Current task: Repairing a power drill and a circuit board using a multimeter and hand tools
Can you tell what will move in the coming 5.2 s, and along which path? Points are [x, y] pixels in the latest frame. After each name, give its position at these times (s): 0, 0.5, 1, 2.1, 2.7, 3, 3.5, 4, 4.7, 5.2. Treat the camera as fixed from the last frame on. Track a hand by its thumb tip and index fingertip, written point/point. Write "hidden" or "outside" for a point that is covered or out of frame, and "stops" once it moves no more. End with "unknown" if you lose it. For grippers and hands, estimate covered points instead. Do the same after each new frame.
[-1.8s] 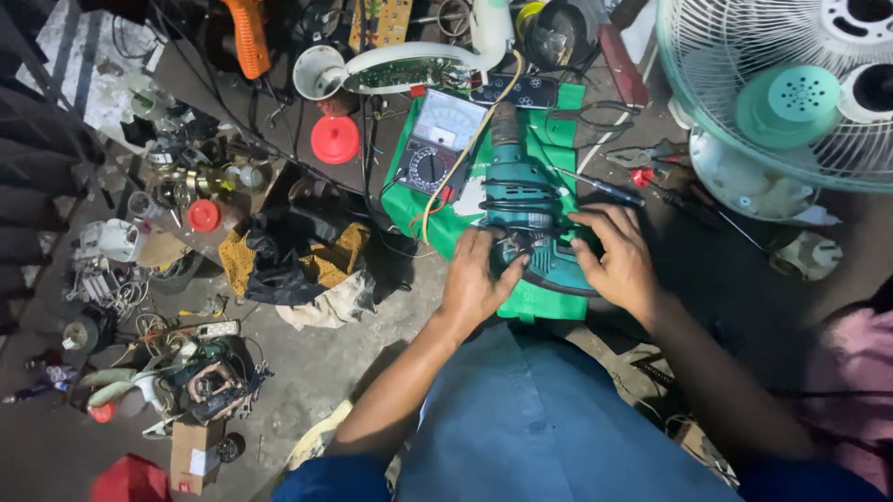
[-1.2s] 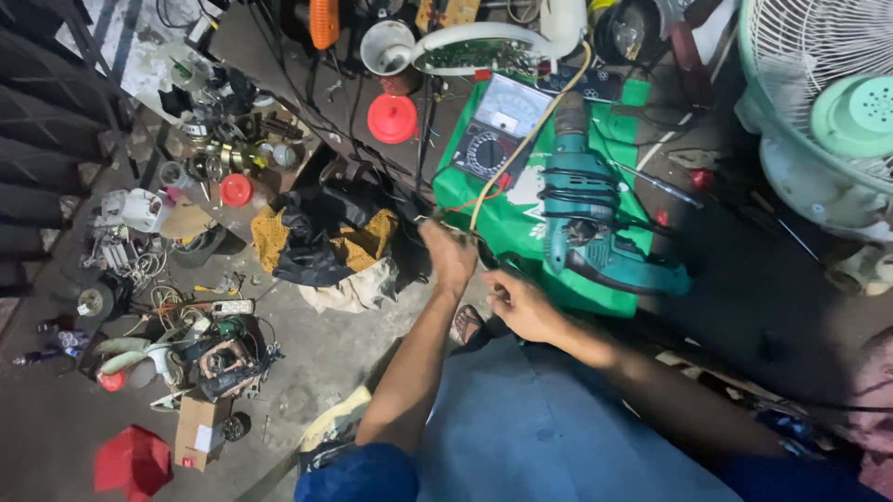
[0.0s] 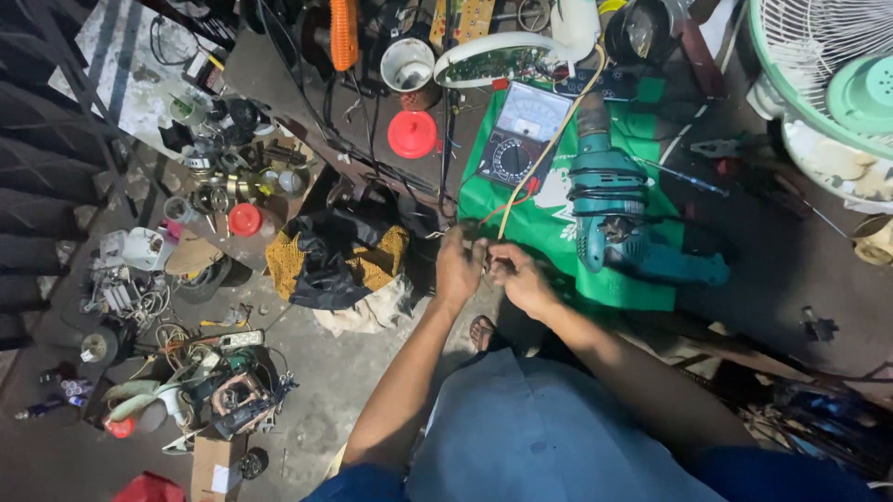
red multimeter probe: hidden hidden [527, 248] hidden [579, 313] [574, 282] [581, 248] [587, 249] [596, 256] [602, 254]
black multimeter probe: hidden [496, 253] hidden hidden [611, 304] [613, 292] [616, 270] [618, 270] [622, 273] [625, 278]
left hand: [486, 241]/[474, 230] [490, 226]/[487, 230] [516, 260]/[527, 274] [542, 273]/[558, 261] [579, 328]/[576, 327] [564, 281]/[575, 293] [581, 260]/[589, 234] [598, 245]/[601, 245] [618, 264]/[609, 240] [628, 252]/[611, 244]
right hand: [494, 263]/[492, 251] [483, 260]/[486, 233] [537, 202]/[519, 211] [536, 271]/[529, 255] [595, 325]/[575, 280] [631, 311]/[617, 295] [616, 300]/[616, 275] [621, 294]/[619, 275] [625, 290]/[622, 275] [628, 294]/[628, 275]

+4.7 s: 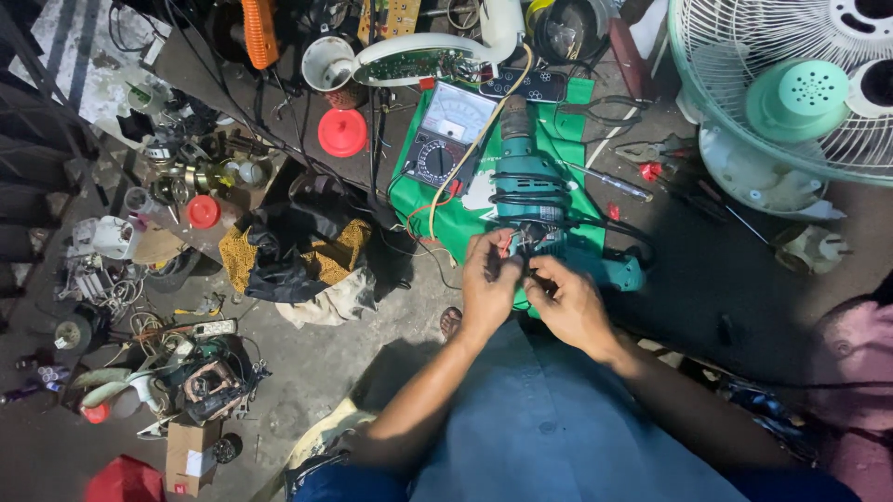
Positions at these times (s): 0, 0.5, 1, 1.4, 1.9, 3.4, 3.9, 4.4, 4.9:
left hand: [523, 258]/[514, 235] [531, 247]/[517, 239] stops
right hand: [530, 284]/[529, 270] [534, 288]/[535, 269] [567, 299]/[576, 236] [568, 295]/[581, 242] [565, 287]/[579, 243] [568, 289]/[579, 240] [563, 286]/[577, 244] stops

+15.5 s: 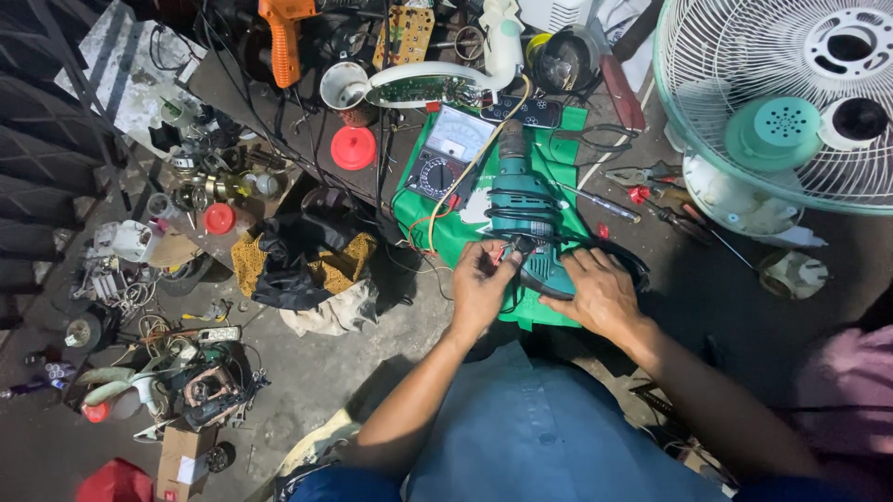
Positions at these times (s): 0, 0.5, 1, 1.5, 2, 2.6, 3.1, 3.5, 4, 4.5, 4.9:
red multimeter probe: [498, 257] [498, 257] [498, 258] [499, 260] [499, 259] [498, 258] [499, 259] [498, 259] [498, 258] [499, 258] [468, 267]
black multimeter probe: [516, 282] [516, 282] [516, 283] [517, 285] [517, 284] [517, 284] [517, 285] [517, 284] [516, 283] [517, 284] [444, 261]
left hand: [520, 260]/[508, 252] [521, 260]/[508, 252] [520, 260]/[507, 252] [521, 262]/[508, 254] [522, 262]/[509, 254] [521, 262]/[508, 254] [521, 262]/[508, 254] [520, 263]/[509, 255] [520, 261]/[508, 255] [521, 262]/[508, 252] [457, 251]/[460, 239]
right hand: [541, 297]/[564, 261] [548, 300]/[567, 256] [546, 299]/[565, 263] [549, 302]/[569, 260] [546, 298]/[566, 265] [548, 300]/[568, 259] [545, 302]/[565, 264] [546, 300]/[566, 263] [545, 303]/[565, 263] [547, 303]/[565, 260] [529, 281]/[545, 255]

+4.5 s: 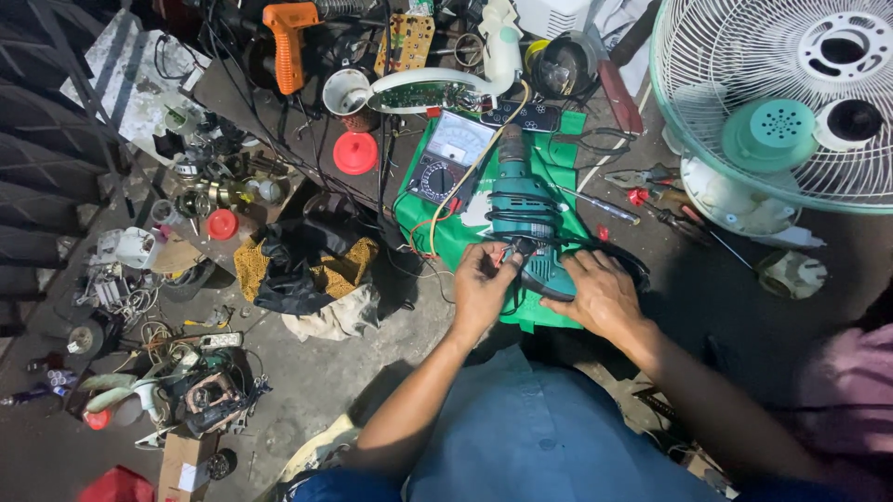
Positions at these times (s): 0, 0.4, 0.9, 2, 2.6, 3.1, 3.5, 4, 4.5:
teal power drill with wrapped black cord: [523, 213] [510, 208] [488, 202] [488, 202] [488, 202] [488, 202] [488, 202] [505, 200] [500, 197]
red multimeter probe: [498, 258] [466, 267] [430, 277] [434, 212] [408, 245] [394, 143] [409, 126] [392, 86] [392, 86]
black multimeter probe: [516, 283] [444, 262] [451, 225] [460, 217] [444, 212] [489, 149] [503, 127] hidden hidden
analog multimeter: [449, 162] [449, 162] [449, 162] [440, 156] [433, 147] stops
left hand: [520, 261]/[507, 252] [456, 251]/[460, 240] [414, 186]/[419, 184] [432, 177]/[421, 177] [448, 284]/[434, 250] [403, 160]/[407, 148] [420, 188]/[408, 147] [497, 207]/[469, 199] [520, 197]/[483, 181]
right hand: [546, 302]/[564, 259] [529, 280]/[544, 254] [442, 236]/[436, 238] [441, 217]/[442, 216] [449, 187]/[447, 185] [463, 168]/[473, 158] [496, 147]/[507, 105] [485, 288]/[540, 211] [511, 273]/[540, 223]

